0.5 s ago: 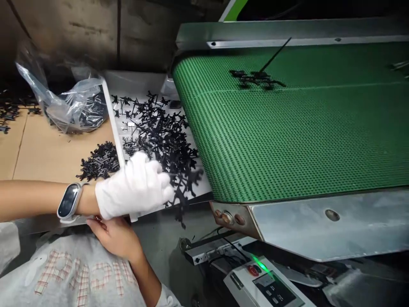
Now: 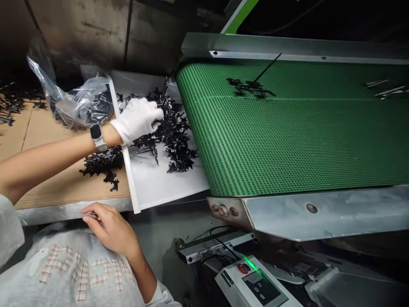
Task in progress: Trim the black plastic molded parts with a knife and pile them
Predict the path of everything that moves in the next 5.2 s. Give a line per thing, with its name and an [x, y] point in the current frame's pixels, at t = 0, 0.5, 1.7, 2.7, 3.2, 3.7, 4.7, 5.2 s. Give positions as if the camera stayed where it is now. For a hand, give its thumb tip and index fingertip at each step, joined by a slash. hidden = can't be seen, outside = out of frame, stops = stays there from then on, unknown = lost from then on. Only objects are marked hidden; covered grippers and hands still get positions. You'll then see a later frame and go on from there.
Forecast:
metal utility knife: [91, 214] [92, 215] [98, 218] [106, 207] [126, 201] [120, 203] [95, 201] [96, 200]
black sprue with molded parts: [155, 130] [184, 169] [162, 114] hidden hidden hidden hidden hidden
left hand: [156, 121]/[155, 120] [160, 156]/[162, 159] [142, 131]/[157, 121] [140, 130]/[157, 108] [125, 187]/[124, 163] [76, 152]/[70, 132] outside outside
right hand: [81, 220]/[77, 215] [82, 220]/[77, 216] [89, 222]/[84, 219] [103, 208]/[94, 205] [115, 195]/[115, 195] [111, 195]/[110, 191] [84, 192]/[83, 195] [85, 193]/[83, 195]

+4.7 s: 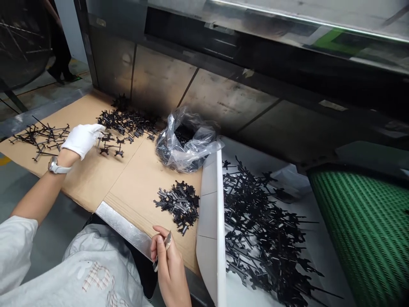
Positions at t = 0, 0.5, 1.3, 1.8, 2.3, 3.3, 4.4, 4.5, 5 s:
metal utility knife: [163, 251] [162, 250] [168, 213] [146, 201] [153, 205] [139, 200] stops
black sprue with molded parts: hidden [99, 132] [145, 210] [136, 195] [144, 197] [120, 182] hidden hidden hidden
black sprue with molded parts: [111, 145] [111, 145] [111, 145] [111, 145] [111, 145] [111, 145] [103, 165] [108, 172] [124, 191]
left hand: [101, 133]/[104, 130] [87, 132]/[98, 125] [145, 189]/[145, 191] [127, 168]/[125, 186] [127, 176]/[126, 179] [107, 169]/[115, 181] [105, 159]/[103, 161] [106, 163]/[105, 164] [110, 167]/[112, 187]
right hand: [160, 235]/[150, 230] [159, 235]/[148, 230] [156, 199]/[157, 212] [143, 177]/[140, 191] [151, 180]/[149, 193] [139, 177]/[133, 190] [135, 184]/[132, 188] [133, 182]/[132, 181] [139, 177]/[135, 188]

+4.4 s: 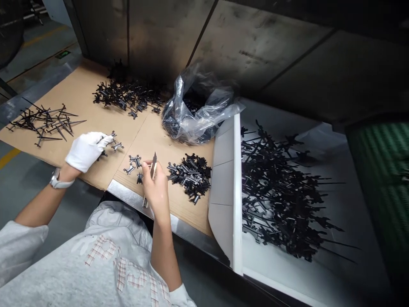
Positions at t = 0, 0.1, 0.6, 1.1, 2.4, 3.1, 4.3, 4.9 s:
metal utility knife: [151, 175] [147, 175] [150, 173] [150, 168] [146, 158] [149, 165] [161, 165] [154, 157]
black sprue with molded parts: [109, 145] [115, 151] [133, 167] [113, 151] [71, 131] hidden [81, 143] [81, 143]
bunch of black molded sprues: hidden hidden hidden hidden [109, 93] [109, 93] [108, 86] [113, 118]
left hand: [109, 139]/[108, 142] [111, 142]/[110, 144] [116, 144]/[121, 165] [98, 133]/[102, 142] [63, 125]/[69, 126] [102, 102]/[91, 87] [102, 73]/[100, 74] [110, 103]/[109, 106]
right hand: [144, 161]/[142, 165] [143, 158]/[141, 158] [149, 152]/[146, 164] [144, 155]/[145, 162] [140, 155]/[139, 161] [143, 163]/[141, 164] [155, 165]/[150, 168] [145, 151]/[141, 154]

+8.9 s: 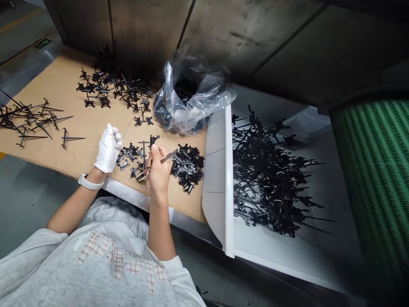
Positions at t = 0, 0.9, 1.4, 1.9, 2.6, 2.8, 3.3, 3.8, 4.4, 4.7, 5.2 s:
metal utility knife: [157, 165] [139, 155] [161, 160] [140, 157] [149, 165] [160, 176] [176, 180] [151, 175] [168, 179] [178, 187] [178, 194]
black sprue with molded parts: [147, 155] [122, 151] [105, 149] hidden hidden hidden hidden hidden hidden hidden hidden
small black plastic part: hidden [124, 138] [153, 139] [133, 154] hidden hidden hidden hidden hidden hidden hidden
small black plastic part: hidden hidden hidden hidden hidden hidden hidden [118, 172] [152, 176] [159, 184] [160, 193]
left hand: [110, 120]/[118, 133] [113, 135]/[117, 150] [96, 132]/[102, 143] [73, 112]/[60, 111] [141, 156]/[139, 144] [144, 163]/[144, 152] [130, 157]/[131, 152] [129, 169]/[129, 167] [157, 168]/[144, 191] [154, 180]/[143, 194] [160, 180]/[152, 207]
right hand: [152, 142]/[150, 154] [126, 140]/[122, 156] [149, 141]/[146, 156] [133, 159]/[135, 164] [148, 169]/[141, 167] [157, 169]/[151, 168] [168, 170]/[163, 168] [148, 182]/[144, 181] [168, 184]/[157, 178] [168, 185]/[162, 185] [169, 186]/[161, 190]

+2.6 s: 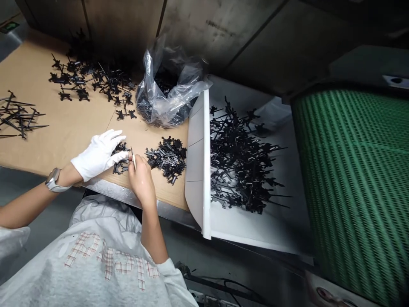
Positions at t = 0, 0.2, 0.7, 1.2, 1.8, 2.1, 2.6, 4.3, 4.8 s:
metal utility knife: [134, 159] [145, 169] [160, 172] [135, 169] [149, 172] [157, 178] [157, 185] [158, 195] [167, 192]
small black plastic part: hidden hidden hidden [101, 168] [133, 170] [139, 177] [141, 186] hidden [138, 193]
left hand: [124, 151]/[123, 139] [128, 158]/[128, 146] [113, 153]/[114, 147] [112, 165]/[113, 163] [137, 161]/[125, 185] [135, 173]/[125, 188] [140, 173]/[134, 200] unknown
right hand: [132, 163]/[125, 162] [141, 163]/[135, 162] [151, 163]/[147, 161] [133, 176]/[128, 175] [148, 176]/[139, 171] [148, 177]/[143, 178] [147, 178]/[142, 183] [139, 199]/[133, 174] [146, 184]/[143, 186]

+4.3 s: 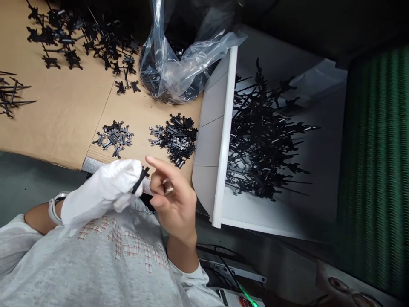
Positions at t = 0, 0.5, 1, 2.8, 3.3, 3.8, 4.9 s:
metal utility knife: [167, 186] [177, 181] [184, 152] [139, 181] [147, 185] [166, 182] [131, 150]
small black plastic part: hidden [142, 181] [173, 151] hidden hidden hidden hidden
small black plastic part: hidden hidden [112, 141] hidden hidden [137, 184] hidden
right hand: [143, 191]/[135, 160] [152, 172]/[148, 173] [173, 145]/[173, 149] [135, 189]/[129, 160] [138, 192]/[136, 157] [146, 177]/[139, 167] [127, 154]/[121, 150]

